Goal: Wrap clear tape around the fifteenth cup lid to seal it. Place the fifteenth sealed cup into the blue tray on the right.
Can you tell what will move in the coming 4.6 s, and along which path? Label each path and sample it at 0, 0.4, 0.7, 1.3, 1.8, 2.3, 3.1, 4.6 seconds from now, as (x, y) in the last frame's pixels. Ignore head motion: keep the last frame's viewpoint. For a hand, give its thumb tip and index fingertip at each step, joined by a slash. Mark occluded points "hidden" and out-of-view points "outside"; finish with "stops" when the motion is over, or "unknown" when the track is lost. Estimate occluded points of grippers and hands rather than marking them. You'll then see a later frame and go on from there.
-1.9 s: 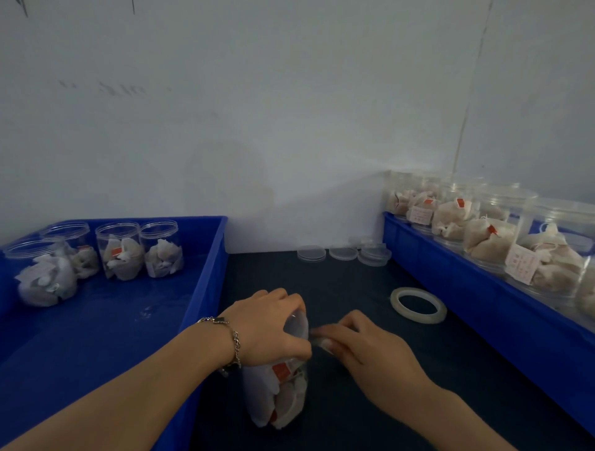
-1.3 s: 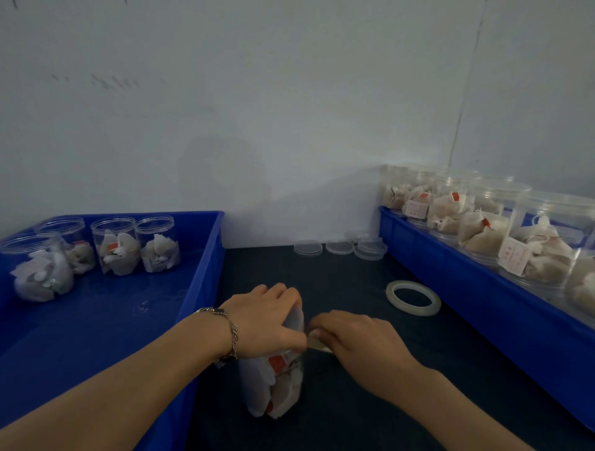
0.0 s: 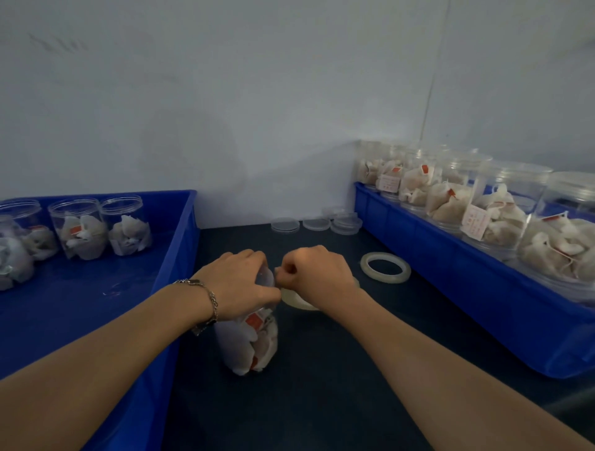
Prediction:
clear plastic cup of tea bags: (248, 330) (246, 324) (283, 330) (244, 334) (244, 335) (235, 312) outside (510, 142)
wide roll of clear yellowish tape: (311, 295) (306, 291) (320, 279) (331, 294) stops
left hand: (284, 292)/(270, 274) (279, 286)/(268, 268) (310, 299)/(301, 275) (285, 302)/(285, 270) (287, 274)/(274, 289) (239, 235)/(248, 257) outside (319, 96)/(297, 117)
right hand: (276, 268)/(295, 282) (272, 265)/(287, 277) (296, 253)/(304, 261) (290, 296)/(291, 276) (298, 310)/(290, 275) (217, 323)/(258, 229) outside (444, 108)/(437, 84)

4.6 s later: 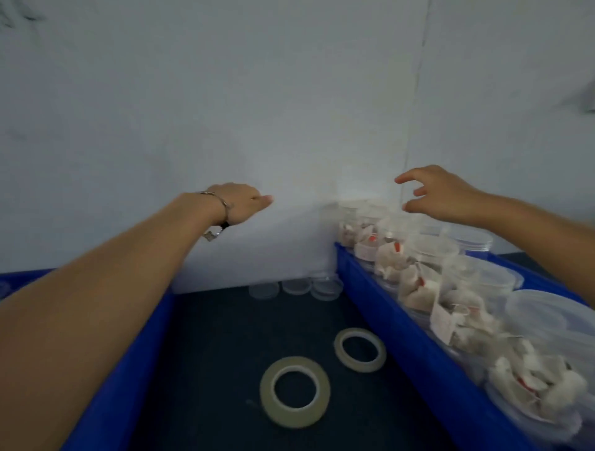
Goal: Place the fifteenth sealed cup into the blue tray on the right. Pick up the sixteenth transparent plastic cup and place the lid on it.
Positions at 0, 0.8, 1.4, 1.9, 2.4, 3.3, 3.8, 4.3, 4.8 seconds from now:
clear plastic cup of tea bags: outside outside outside outside outside (26, 280) (206, 368) stops
left hand: (273, 195)/(257, 207) outside outside outside outside (63, 280)/(48, 273) (226, 363)/(191, 336) (224, 372)/(190, 338) (224, 373)/(192, 338)
right hand: (401, 206)/(394, 178) (76, 343)/(83, 348) (26, 354)/(55, 364) (58, 354)/(60, 365) (71, 350)/(75, 358) (42, 333)/(105, 252) (233, 380)/(219, 349) (317, 299)/(312, 294) (317, 295)/(311, 282)

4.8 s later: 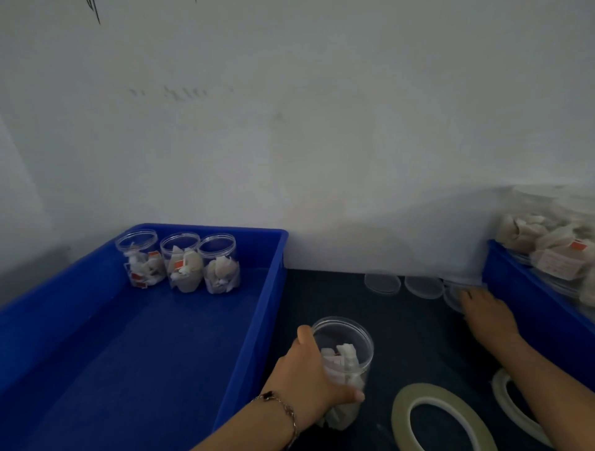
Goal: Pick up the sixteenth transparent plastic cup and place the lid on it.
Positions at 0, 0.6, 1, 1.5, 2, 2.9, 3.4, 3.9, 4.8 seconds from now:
clear plastic cup of tea bags: (339, 374) (342, 369) (341, 376) (340, 375) (347, 379) (354, 417) (350, 414) (352, 412) (354, 433)
clear round plastic lid: (462, 298) (463, 297) (456, 325) (454, 331) (393, 308) (383, 337) (376, 346) (384, 355) (409, 325)
clear round plastic lid: hidden hidden (458, 336) (461, 346) (466, 356) (497, 410) stops
left hand: (363, 389)/(322, 330) (364, 385)/(324, 326) (365, 392)/(324, 332) (362, 391)/(323, 330) (373, 393)/(337, 326) (367, 398)/(372, 340) (393, 407)/(356, 338) (389, 418)/(367, 336) (370, 362)/(383, 362)
right hand: (462, 306)/(455, 288) (472, 309)/(463, 312) (446, 321)/(457, 310) (438, 338)/(453, 302) (386, 327)/(377, 283) (395, 366)/(346, 309) (348, 332)/(339, 322) (387, 391)/(341, 310) (439, 377)/(370, 299)

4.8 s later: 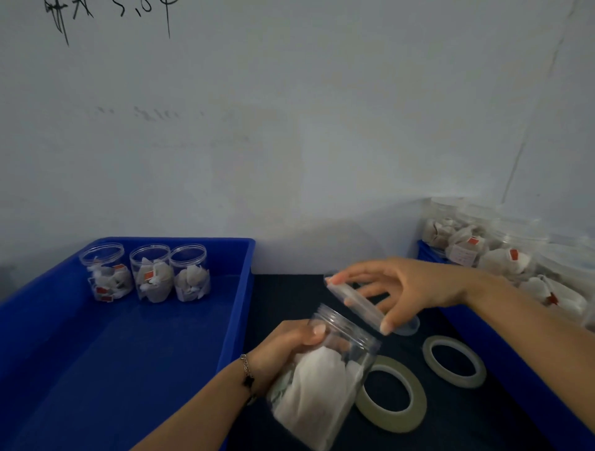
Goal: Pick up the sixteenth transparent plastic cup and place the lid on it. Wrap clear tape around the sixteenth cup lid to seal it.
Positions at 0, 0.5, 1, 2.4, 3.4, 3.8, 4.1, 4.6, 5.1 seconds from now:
clear plastic cup of tea bags: (323, 379) (326, 379) (334, 386) (319, 379) (301, 361) (309, 373) (305, 377) (318, 364) (320, 365)
clear round plastic lid: (359, 304) (348, 325) (352, 338) (337, 337) (313, 322) (305, 319) (307, 325) (318, 332) (320, 334)
left hand: (332, 326)/(341, 333) (339, 350)/(342, 342) (349, 374)/(348, 342) (345, 380)/(320, 328) (335, 367)/(295, 290) (333, 348)/(315, 312) (333, 358)/(315, 306) (341, 370)/(301, 321) (345, 385)/(341, 350)
right hand: (377, 329)/(329, 282) (356, 344)/(309, 301) (322, 310)/(318, 318) (317, 302)/(336, 301) (295, 331)/(291, 300) (288, 318)/(281, 295) (292, 331)/(291, 293) (361, 421)/(367, 384) (367, 419)/(380, 402)

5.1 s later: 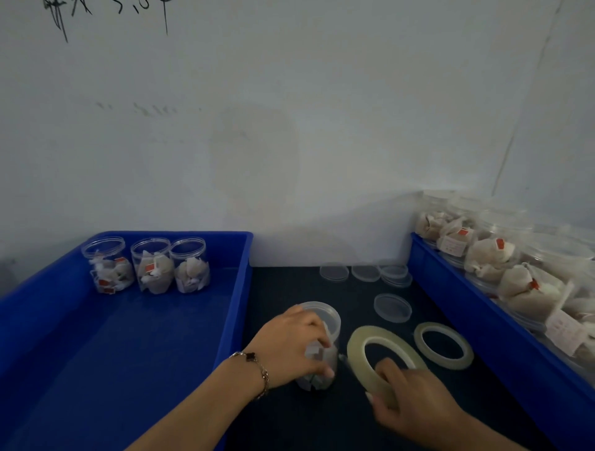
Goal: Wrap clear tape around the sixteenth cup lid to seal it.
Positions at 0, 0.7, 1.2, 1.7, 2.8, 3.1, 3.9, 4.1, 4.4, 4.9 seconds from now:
wide roll of clear yellowish tape: (386, 365) (367, 379) (374, 381) (395, 344) (355, 334) (359, 322) (372, 282) (382, 274) (369, 278) (394, 354)
clear plastic cup of tea bags: (317, 348) (317, 348) (317, 348) (317, 348) (316, 350) (321, 333) (303, 321) (311, 322) (317, 326) (326, 336)
clear round plastic lid: (317, 318) (317, 318) (317, 318) (317, 318) (319, 321) (323, 284) (304, 273) (313, 273) (316, 276) (337, 283)
left hand: (338, 365)/(335, 333) (344, 370)/(329, 373) (323, 352)/(308, 356) (311, 347)/(295, 352) (315, 335)/(311, 325) (309, 287)/(304, 295) (335, 302)/(283, 277) (340, 302)/(288, 277) (342, 304)/(296, 288) (308, 308)/(297, 306)
right hand: (360, 396)/(371, 381) (346, 389)/(359, 335) (354, 377)/(361, 324) (347, 350)/(364, 289) (337, 332)/(333, 303) (350, 290)/(343, 271) (356, 272)/(363, 244) (357, 271)/(380, 229) (349, 276)/(370, 230) (359, 279)/(351, 255)

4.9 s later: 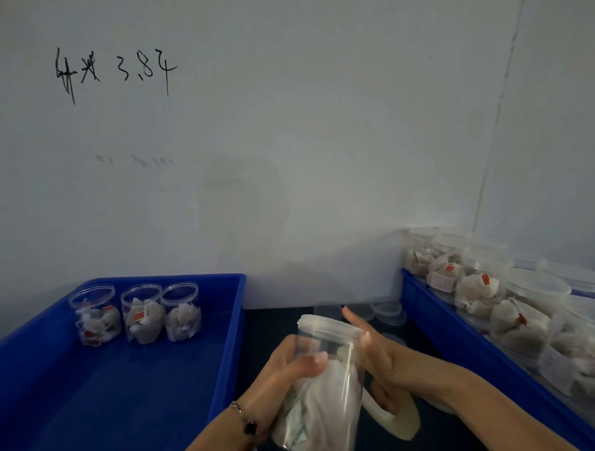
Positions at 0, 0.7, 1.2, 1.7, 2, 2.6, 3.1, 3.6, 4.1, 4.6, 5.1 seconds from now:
wide roll of clear yellowish tape: (390, 405) (380, 386) (417, 336) (386, 323) (388, 311) (391, 292) (385, 313) (377, 338) (366, 323) (342, 308) (385, 356)
clear plastic cup of tea bags: (323, 386) (326, 376) (310, 368) (332, 377) (322, 365) (319, 357) (324, 358) (303, 384) (295, 373) (323, 393) (339, 425)
clear round plastic lid: (331, 328) (327, 326) (318, 317) (338, 317) (330, 305) (323, 299) (331, 297) (307, 329) (298, 314) (320, 323) (332, 372)
left hand: (304, 355)/(293, 355) (362, 389)/(320, 318) (341, 367)/(308, 317) (346, 382)/(330, 329) (322, 359)/(320, 328) (321, 347)/(299, 296) (308, 331)/(316, 341) (344, 358)/(307, 323) (312, 342)/(300, 325) (318, 344)/(324, 327) (360, 401)/(323, 325)
right hand: (352, 325)/(344, 298) (330, 392)/(340, 301) (388, 367)/(378, 332) (375, 358)/(381, 322) (365, 327)/(359, 311) (393, 309)/(394, 299) (348, 313)/(352, 306) (326, 357)/(327, 319) (351, 330)/(344, 302) (344, 315)/(341, 314) (342, 378)/(321, 318)

